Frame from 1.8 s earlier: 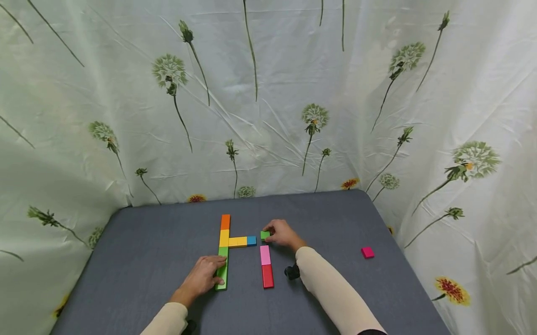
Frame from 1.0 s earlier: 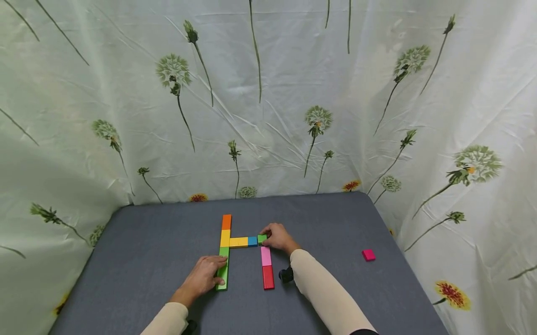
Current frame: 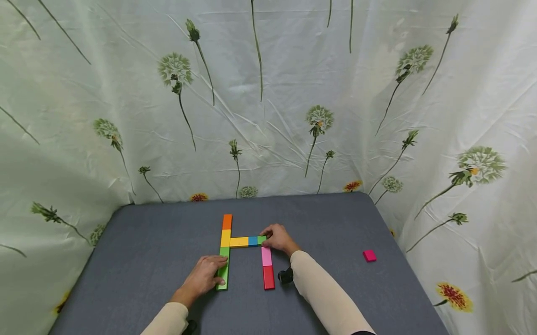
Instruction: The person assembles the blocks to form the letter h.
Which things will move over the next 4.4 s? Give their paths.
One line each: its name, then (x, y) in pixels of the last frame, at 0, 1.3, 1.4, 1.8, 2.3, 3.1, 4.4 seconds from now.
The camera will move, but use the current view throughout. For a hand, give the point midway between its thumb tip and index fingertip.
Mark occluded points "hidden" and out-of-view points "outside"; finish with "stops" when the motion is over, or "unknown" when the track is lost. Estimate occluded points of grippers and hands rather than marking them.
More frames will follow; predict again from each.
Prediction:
magenta square block: (369, 256) (369, 256) (369, 255) (370, 253) (371, 255) (345, 248) (292, 232)
right hand: (258, 242) (332, 234) (341, 237) (362, 252) (370, 259) (343, 251) (288, 236)

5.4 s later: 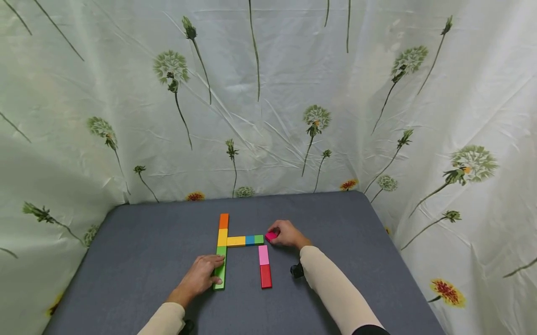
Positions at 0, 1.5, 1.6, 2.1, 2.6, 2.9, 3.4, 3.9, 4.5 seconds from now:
right hand: (267, 239) (264, 240) (264, 240) (264, 240) (265, 240) (265, 240) (265, 240) (265, 254) (261, 277)

